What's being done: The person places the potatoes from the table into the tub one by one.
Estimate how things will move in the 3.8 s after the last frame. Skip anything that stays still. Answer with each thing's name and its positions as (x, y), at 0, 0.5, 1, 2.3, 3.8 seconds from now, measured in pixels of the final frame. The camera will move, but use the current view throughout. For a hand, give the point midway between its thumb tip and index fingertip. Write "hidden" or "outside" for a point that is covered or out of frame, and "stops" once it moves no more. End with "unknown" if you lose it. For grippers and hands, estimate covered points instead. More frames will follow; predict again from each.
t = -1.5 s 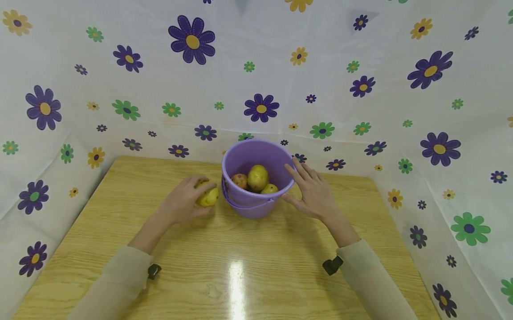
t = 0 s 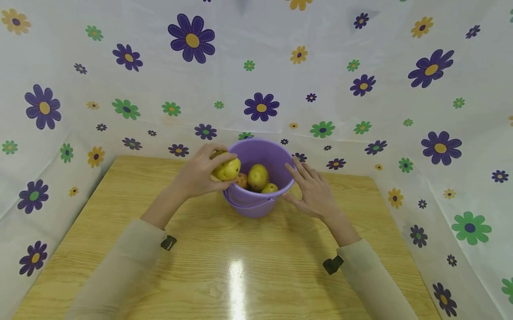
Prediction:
yellow potato: (227, 168) (236, 164) (242, 161) (249, 160) (247, 161)
left hand: (236, 170) (245, 167) (252, 164) (258, 164) (250, 163)

